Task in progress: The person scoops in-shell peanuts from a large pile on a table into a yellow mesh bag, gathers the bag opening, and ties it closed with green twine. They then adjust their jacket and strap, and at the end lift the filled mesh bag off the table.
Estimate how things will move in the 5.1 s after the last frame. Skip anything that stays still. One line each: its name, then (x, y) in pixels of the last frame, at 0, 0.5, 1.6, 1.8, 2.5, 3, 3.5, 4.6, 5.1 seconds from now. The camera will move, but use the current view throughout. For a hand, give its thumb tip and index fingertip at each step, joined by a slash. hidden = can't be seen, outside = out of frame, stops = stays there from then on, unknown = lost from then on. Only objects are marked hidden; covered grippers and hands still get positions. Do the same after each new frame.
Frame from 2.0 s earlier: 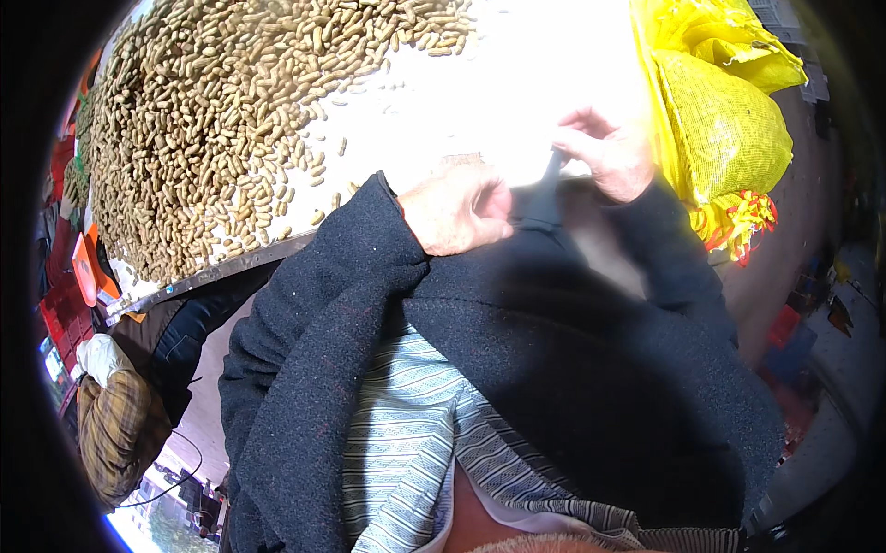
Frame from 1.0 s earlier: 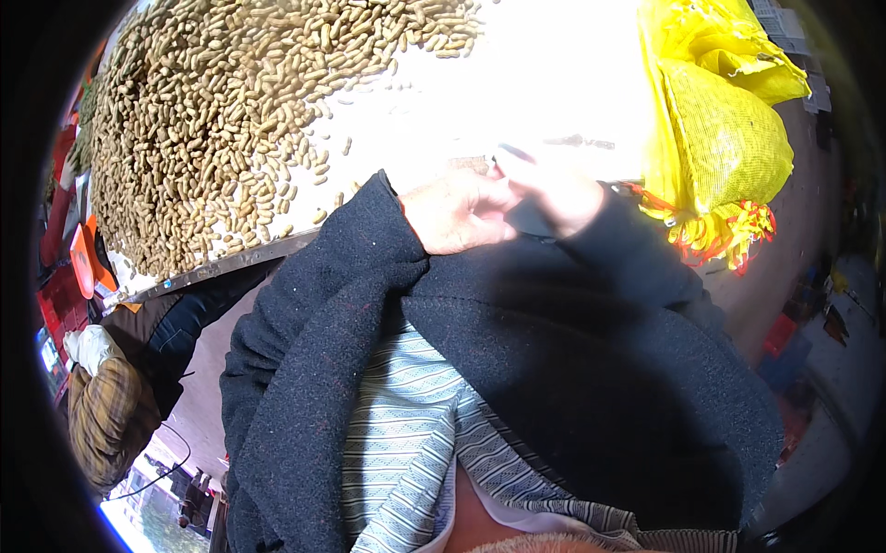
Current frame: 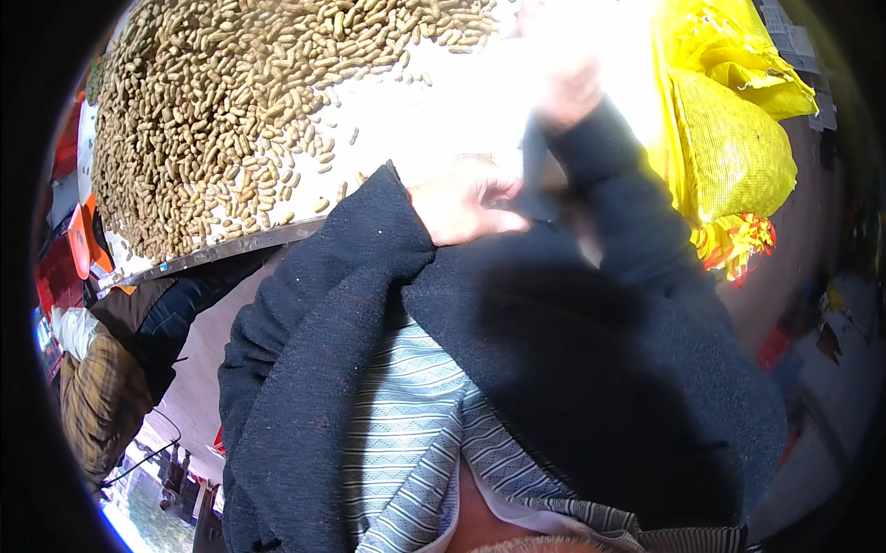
left hand: (518, 224)/(501, 211) (523, 224)/(541, 195) (586, 207)/(566, 216) (581, 213)/(590, 226) (594, 186)/(570, 188) (557, 185)/(542, 172) (387, 307)/(376, 301) (386, 366)/(387, 366) (388, 370)/(392, 363)
right hand: (519, 27)/(514, 27) (663, 65)/(645, 81) (638, 25)/(613, 42) (629, 22)/(609, 38) outside/(604, 19) (572, 39)/(572, 52) (526, 203)/(530, 200) (484, 299)/(494, 289) (468, 315)/(481, 299)

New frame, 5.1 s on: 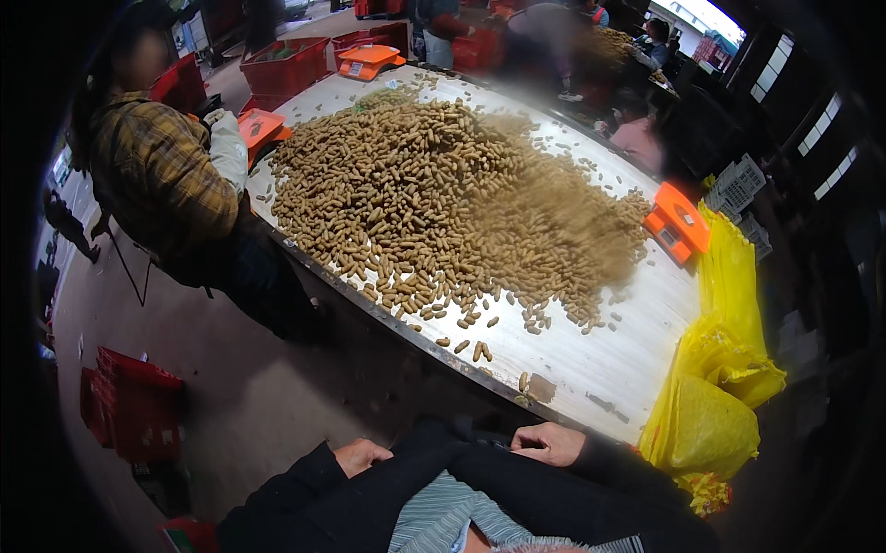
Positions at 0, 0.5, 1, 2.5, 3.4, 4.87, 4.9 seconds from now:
left hand: (392, 473)/(396, 472) (404, 368)/(401, 362) (425, 323)/(419, 317) (420, 314)/(410, 311) (425, 312)/(417, 302) (417, 301)/(408, 295) (416, 301)/(407, 294)
right hand: (511, 454)/(516, 455) (568, 394)/(573, 398) (596, 419)/(598, 427) (614, 420)/(617, 429) (616, 419)/(618, 427) stops

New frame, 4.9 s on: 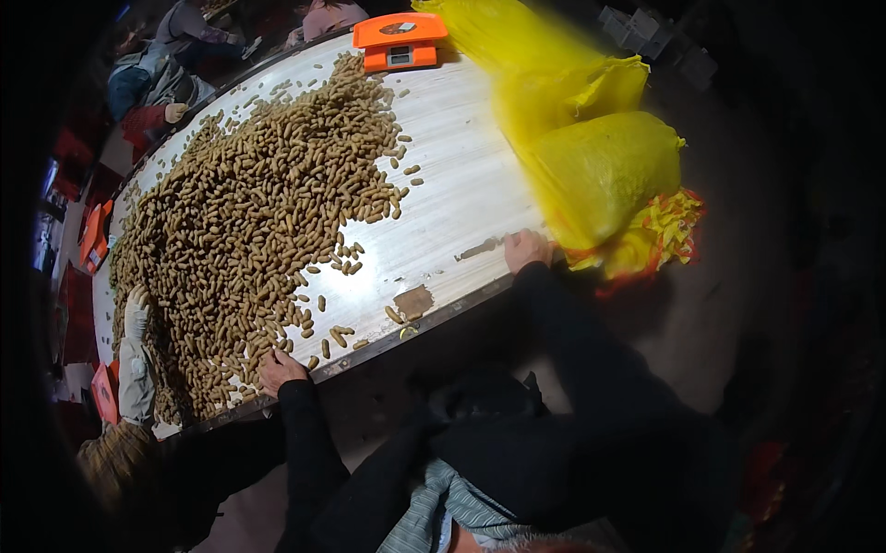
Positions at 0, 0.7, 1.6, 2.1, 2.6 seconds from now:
left hand: (278, 350)/(271, 352) (351, 328)/(336, 324) (345, 335)/(336, 331) (357, 319)/(341, 312) (532, 162)/(525, 183)
right hand: (508, 238)/(519, 243) (492, 241)/(504, 247) (579, 250)/(580, 249) (709, 171)/(698, 175) (658, 147)/(640, 159)

